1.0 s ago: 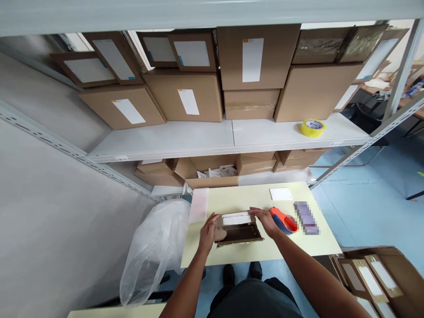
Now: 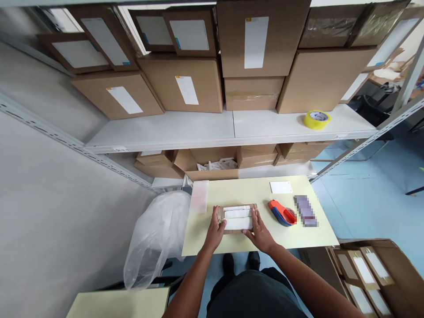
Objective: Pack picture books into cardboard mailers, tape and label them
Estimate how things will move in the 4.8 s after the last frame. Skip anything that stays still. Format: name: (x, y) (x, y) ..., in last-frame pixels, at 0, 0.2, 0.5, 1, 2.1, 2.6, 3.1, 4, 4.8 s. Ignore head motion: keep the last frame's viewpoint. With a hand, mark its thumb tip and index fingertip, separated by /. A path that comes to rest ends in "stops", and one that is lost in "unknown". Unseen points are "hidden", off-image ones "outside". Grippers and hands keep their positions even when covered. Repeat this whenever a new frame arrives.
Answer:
orange and blue tape dispenser: (282, 213) (282, 213) (281, 212) (250, 220) (237, 221) (233, 219) (235, 218) (238, 217) (266, 211)
left hand: (224, 219)/(217, 207) (222, 218)/(216, 207) (222, 219)/(216, 207) (224, 220)/(219, 207) (210, 220)/(214, 219) (213, 218)/(216, 217) (225, 227)/(216, 214) (225, 224)/(224, 207) (220, 222)/(222, 207)
right hand: (245, 230)/(251, 209) (264, 218)/(269, 205) (280, 220)/(280, 217) (262, 223)/(258, 221) (246, 221)/(243, 219) (242, 219)/(239, 218) (243, 217)/(241, 215) (241, 216)/(247, 216) (270, 212)/(275, 212)

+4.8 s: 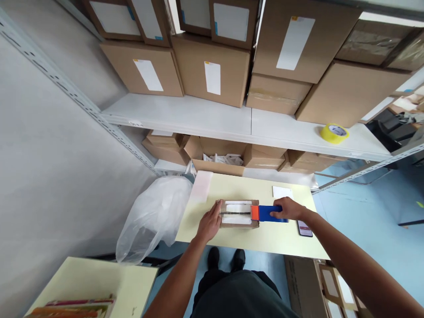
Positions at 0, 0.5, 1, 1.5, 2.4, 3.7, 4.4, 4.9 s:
orange and blue tape dispenser: (268, 213) (272, 215) (274, 213) (279, 217) (275, 214) (278, 219) (276, 217) (276, 215)
left hand: (219, 215)/(223, 200) (232, 227)/(231, 200) (236, 227)/(240, 202) (235, 228)/(238, 203) (217, 215)/(224, 199) (243, 211)/(245, 198) stops
right hand: (272, 215)/(276, 215) (275, 217)/(279, 216) (277, 215)/(280, 213) (281, 217)/(285, 216) (275, 215)/(281, 216) (277, 221)/(286, 223) (260, 217)/(261, 215) (278, 224)/(274, 214)

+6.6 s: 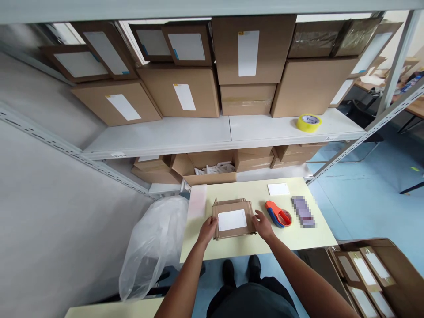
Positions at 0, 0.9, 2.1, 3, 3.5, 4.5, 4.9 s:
pink book in translucent wrap: (197, 201) (197, 201) (197, 201) (201, 202) (188, 188) (237, 216) (235, 217)
left hand: (217, 218)/(219, 219) (235, 227)/(237, 212) (209, 218)/(207, 208) (196, 207)/(193, 205) (187, 198)/(186, 194) (224, 217)/(230, 210) (224, 230)/(224, 219)
right hand: (253, 216)/(254, 211) (254, 214)/(250, 204) (254, 221)/(255, 206) (254, 222)/(256, 206) (252, 221)/(253, 205) (250, 221)/(252, 203) (251, 222)/(249, 204)

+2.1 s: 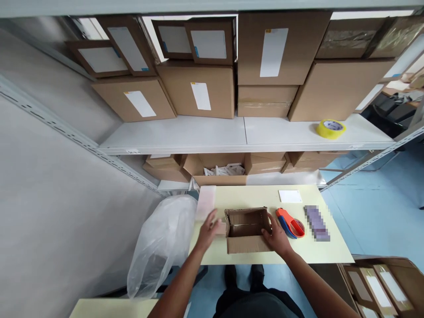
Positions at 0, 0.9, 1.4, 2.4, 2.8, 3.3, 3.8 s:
pink book in translucent wrap: (206, 202) (209, 203) (199, 189) (248, 222) (245, 223) (244, 224) (244, 226)
left hand: (219, 221)/(216, 211) (204, 207)/(201, 205) (197, 198)/(196, 195) (234, 221)/(240, 215) (234, 236)/(234, 224) (224, 232)/(227, 229) (227, 224)/(230, 216)
right hand: (264, 228)/(266, 213) (264, 229)/(267, 212) (262, 228)/(264, 212) (261, 229)/(263, 209) (262, 229)/(261, 210) (261, 230)/(259, 214) (259, 232)/(257, 226)

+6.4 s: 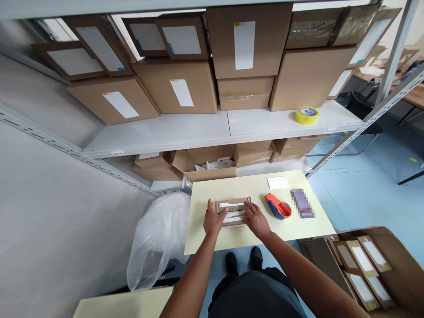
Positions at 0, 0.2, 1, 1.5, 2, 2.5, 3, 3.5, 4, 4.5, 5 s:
small cardboard mailer box: (233, 212) (233, 212) (236, 212) (232, 213) (236, 213) (238, 213) (238, 213) (238, 213) (241, 215) stops
orange and blue tape dispenser: (278, 207) (278, 207) (278, 207) (276, 206) (268, 201) (256, 224) (247, 250) (250, 212) stops
left hand: (225, 208)/(211, 200) (223, 207)/(213, 201) (223, 203)/(224, 200) (220, 207)/(214, 198) (218, 204)/(213, 197) (230, 210)/(231, 205) (230, 233)/(233, 240) (212, 213)/(215, 215) (216, 213)/(219, 215) (217, 215)/(219, 218) (219, 212)/(221, 219)
right hand: (244, 216)/(240, 205) (244, 216)/(240, 205) (252, 211)/(252, 199) (274, 217)/(275, 207) (273, 212)/(272, 207) (265, 237)/(265, 232) (256, 262)/(256, 250) (253, 219)/(258, 212) (245, 213)/(252, 207) stops

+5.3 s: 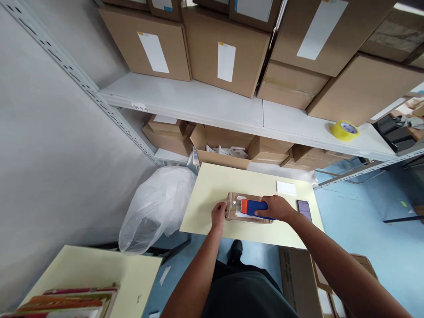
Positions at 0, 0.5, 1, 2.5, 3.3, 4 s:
orange and blue tape dispenser: (256, 208) (256, 209) (255, 208) (256, 207) (268, 208) (277, 211)
left hand: (227, 200)/(226, 207) (229, 200)/(228, 206) (226, 198)/(226, 205) (231, 209)/(227, 196) (241, 218)/(239, 193) (256, 224)/(258, 197)
right hand: (257, 212)/(262, 206) (258, 212)/(263, 205) (256, 212)/(261, 205) (256, 211)/(261, 204) (269, 212)/(275, 208) (277, 214)/(283, 213)

